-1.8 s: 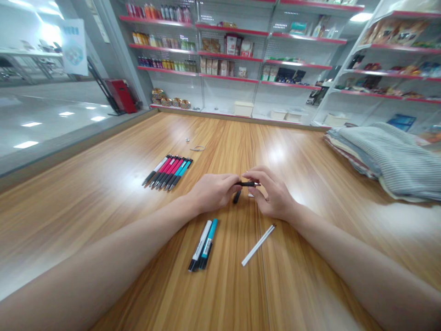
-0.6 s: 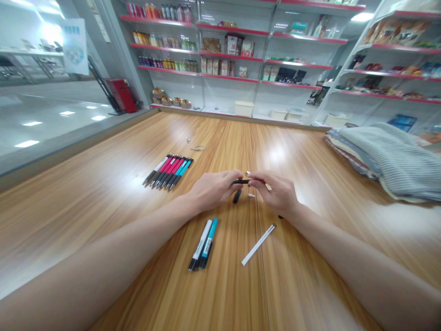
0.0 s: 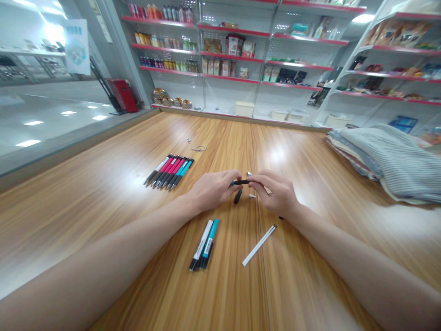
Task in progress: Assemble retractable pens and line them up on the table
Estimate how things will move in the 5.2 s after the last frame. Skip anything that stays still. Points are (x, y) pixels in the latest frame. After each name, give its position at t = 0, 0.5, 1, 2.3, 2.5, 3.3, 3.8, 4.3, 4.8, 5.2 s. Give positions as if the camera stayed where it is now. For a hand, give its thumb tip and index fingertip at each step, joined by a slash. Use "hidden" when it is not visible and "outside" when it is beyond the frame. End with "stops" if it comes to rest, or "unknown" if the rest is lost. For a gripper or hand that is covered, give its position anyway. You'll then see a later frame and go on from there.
teal pen with black grip: (238, 182) (238, 182) (241, 182) (242, 183) (238, 184) (245, 186) (246, 186) (246, 185) (251, 178) (252, 175)
left hand: (241, 188)/(240, 180) (242, 188)/(240, 181) (241, 187)/(240, 184) (243, 188)/(241, 184) (243, 188)/(242, 182) (241, 185)/(240, 185) (241, 189)/(244, 184) (240, 189)/(242, 187) (236, 174)/(235, 183) (234, 175)/(231, 182)
right hand: (254, 184)/(247, 180) (253, 184)/(246, 179) (253, 185)/(246, 180) (252, 187)/(246, 182) (252, 187)/(246, 181) (256, 189)/(246, 179) (257, 188)/(248, 180) (257, 188)/(248, 182) (273, 177)/(270, 175) (276, 172)/(275, 170)

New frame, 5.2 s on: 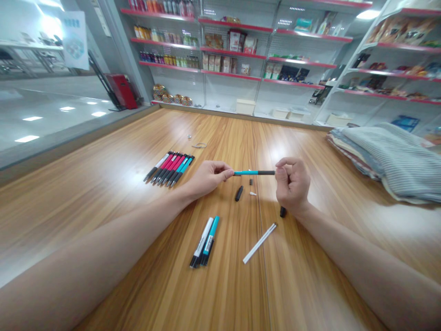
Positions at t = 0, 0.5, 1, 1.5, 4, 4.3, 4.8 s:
teal pen with black grip: (253, 173) (251, 174) (248, 169) (225, 169) hidden (151, 166) (152, 166)
left hand: (235, 172)/(231, 179) (235, 173)/(235, 183) (234, 171)/(231, 169) (218, 153)/(215, 150) unknown
right hand: (277, 170)/(277, 168) (277, 170)/(280, 167) (273, 168)/(275, 166) (269, 170)/(266, 167) (262, 179)/(258, 181) stops

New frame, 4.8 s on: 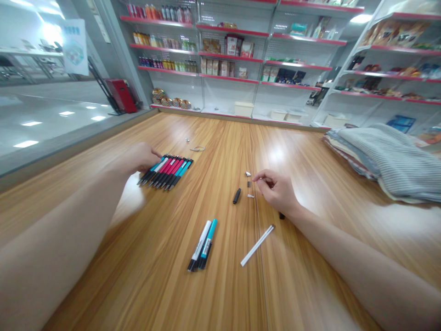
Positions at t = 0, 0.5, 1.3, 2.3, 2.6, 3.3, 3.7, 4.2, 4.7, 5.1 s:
black pen grip section: (282, 216) (282, 216) (282, 216) (282, 216) (282, 216) (282, 216) (282, 216) (282, 216) (262, 194) (249, 180)
left hand: (161, 167)/(162, 163) (169, 161)/(160, 163) unknown
right hand: (259, 181)/(254, 183) (259, 182)/(254, 183) (258, 182)/(254, 183) (259, 182)/(255, 183) (259, 181)/(255, 183) (259, 182)/(255, 183) (259, 182)/(255, 183) (271, 170)/(266, 167) (279, 205)/(265, 190) (252, 184)/(244, 177)

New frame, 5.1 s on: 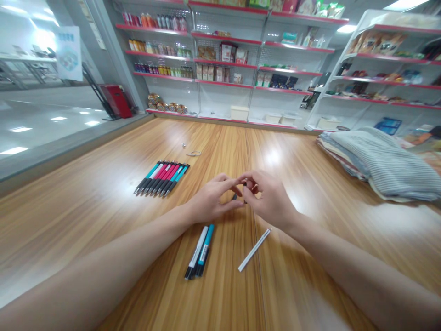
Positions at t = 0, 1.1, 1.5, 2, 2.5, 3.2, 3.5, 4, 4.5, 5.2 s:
black pen grip section: (245, 185) (225, 177) (226, 177) (220, 185) (223, 188) stops
teal pen barrel: (205, 250) (205, 250) (205, 250) (213, 242) (237, 187) (217, 167) (218, 169) (220, 171) (223, 175) (228, 179)
white ink refill: (254, 249) (254, 249) (254, 249) (254, 249) (254, 249) (241, 261) hidden hidden hidden hidden
white ink refill: (256, 251) (256, 251) (256, 251) (256, 251) (256, 251) (240, 251) (233, 251) (243, 233) stops
left hand: (242, 202)/(246, 181) (223, 172)/(226, 177) (226, 173)/(228, 173) (228, 184)/(228, 185) (233, 188)/(239, 182) (216, 170)/(218, 172) (217, 171)/(218, 176) (218, 174)/(220, 179) (221, 177)/(223, 179) (225, 182)/(229, 182)
right hand: (248, 188)/(240, 181) (224, 237)/(217, 233) (222, 244)/(212, 236) (225, 235)/(224, 232) (245, 190)/(243, 191) (249, 264)/(249, 259) (240, 252)/(240, 248) (230, 243)/(232, 239) (254, 184)/(252, 187) (248, 191)/(247, 191)

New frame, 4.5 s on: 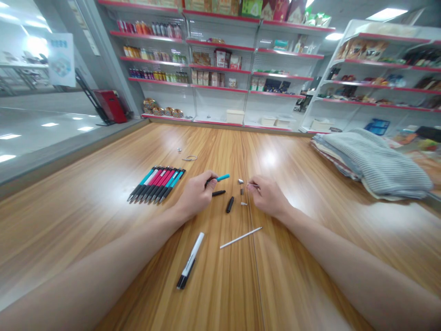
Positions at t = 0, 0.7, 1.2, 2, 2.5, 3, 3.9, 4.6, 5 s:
teal pen barrel: (219, 179) (224, 183) (226, 187) (222, 184) (218, 200) (218, 200) (222, 204) (220, 208) (218, 211)
white ink refill: hidden hidden (250, 193) (249, 192) (241, 192) (235, 192) (234, 194) (233, 195) (231, 198)
small white pen click part: (244, 204) hidden hidden hidden hidden (230, 191) hidden hidden hidden
left hand: (217, 181)/(219, 183) (221, 186)/(225, 186) (223, 188)/(227, 189) (227, 193)/(229, 188) (231, 195)/(231, 194) (231, 195)/(229, 192) (231, 197)/(231, 195) (231, 200)/(230, 197) (230, 201)/(228, 199)
right hand: (250, 187)/(249, 191) (244, 194)/(244, 195) (245, 192)/(238, 191) (242, 193)/(239, 192) (243, 196)/(235, 190) (241, 196)/(236, 197) (240, 199)/(234, 200) stops

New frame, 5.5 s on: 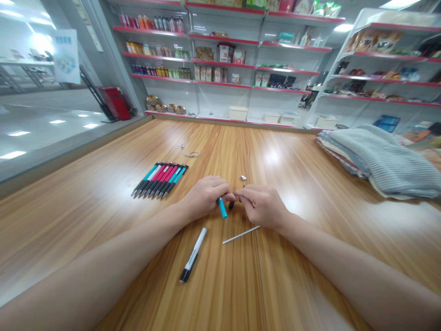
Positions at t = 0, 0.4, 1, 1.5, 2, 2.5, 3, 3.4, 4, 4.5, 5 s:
teal pen barrel: (222, 207) (220, 204) (221, 180) (227, 182) (230, 185) (233, 184) (218, 169) (216, 171) hidden hidden hidden
white ink refill: (237, 191) (238, 190) (241, 187) (242, 186) (243, 189) (232, 168) (220, 146) (225, 163) (232, 174) (228, 169) (229, 170)
left hand: (234, 198)/(226, 199) (233, 195)/(224, 199) (230, 186)/(225, 175) (230, 184)/(220, 188) (232, 188)/(224, 189) (232, 187)/(229, 187) (222, 175)/(222, 178) (219, 175)/(222, 175) (227, 181)/(225, 187) (223, 178)/(223, 185) (224, 179)/(221, 188)
right hand: (242, 198)/(236, 199) (240, 197)/(233, 194) (242, 191)/(239, 188) (243, 189)/(241, 187) (242, 190)/(240, 190) (249, 190)/(236, 176) (242, 204)/(224, 202) (249, 187)/(238, 184) (239, 201)/(232, 202) (248, 191)/(236, 190) (253, 186)/(243, 182)

